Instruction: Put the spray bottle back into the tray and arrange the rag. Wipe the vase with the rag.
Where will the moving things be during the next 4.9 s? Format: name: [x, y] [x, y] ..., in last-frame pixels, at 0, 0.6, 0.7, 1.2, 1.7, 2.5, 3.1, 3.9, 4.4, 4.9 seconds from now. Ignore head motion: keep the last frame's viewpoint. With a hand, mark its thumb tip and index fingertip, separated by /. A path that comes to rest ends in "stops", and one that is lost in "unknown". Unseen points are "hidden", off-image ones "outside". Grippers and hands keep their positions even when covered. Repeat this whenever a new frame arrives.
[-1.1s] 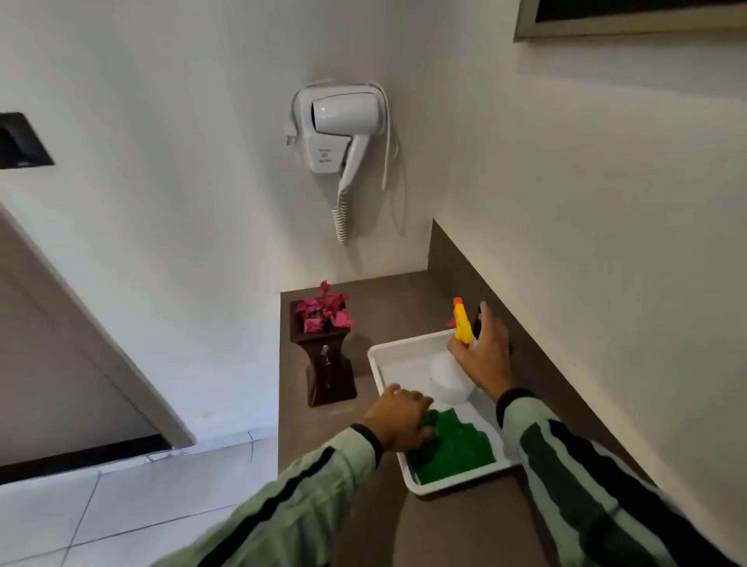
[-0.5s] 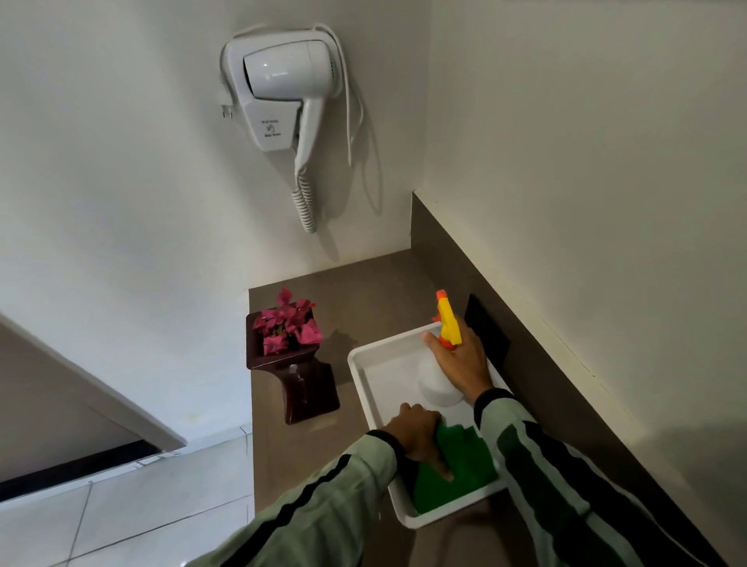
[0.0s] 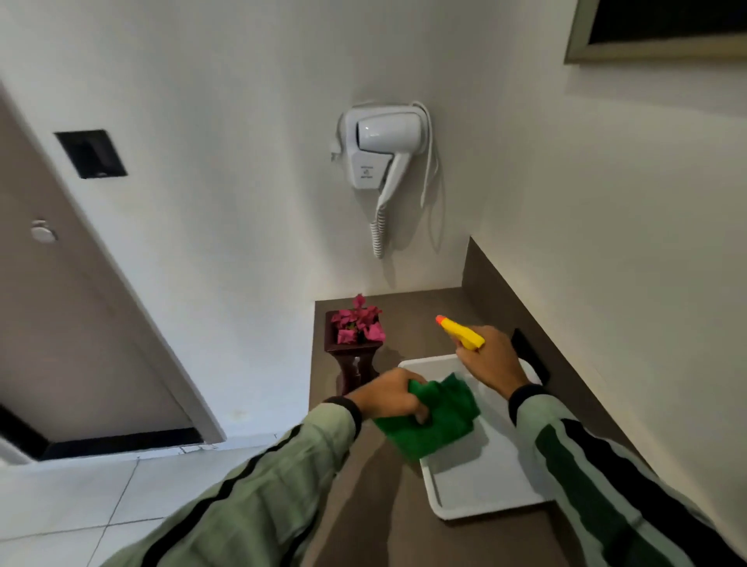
green rag: [432, 417] [221, 416] [224, 422] [263, 442] [313, 435] [394, 421] [355, 366] [369, 401] [344, 389] [356, 373]
white spray bottle with yellow nozzle: [481, 362] [442, 391] [444, 396] [488, 394] [486, 384] stops
left hand: [423, 419]/[427, 408] [228, 408]/[220, 396] [231, 412]/[222, 397] [259, 434]/[266, 418] [316, 425]/[310, 406] [317, 343]/[313, 320] [334, 338]/[328, 310] stops
right hand: [466, 348]/[471, 359] [429, 377]/[407, 357] [426, 379]/[408, 361] [477, 352]/[487, 350] [485, 377]/[500, 368] [387, 423]/[409, 405] [339, 379]/[375, 360] [356, 418]/[386, 401] [326, 413]/[345, 388] [348, 386]/[376, 370]

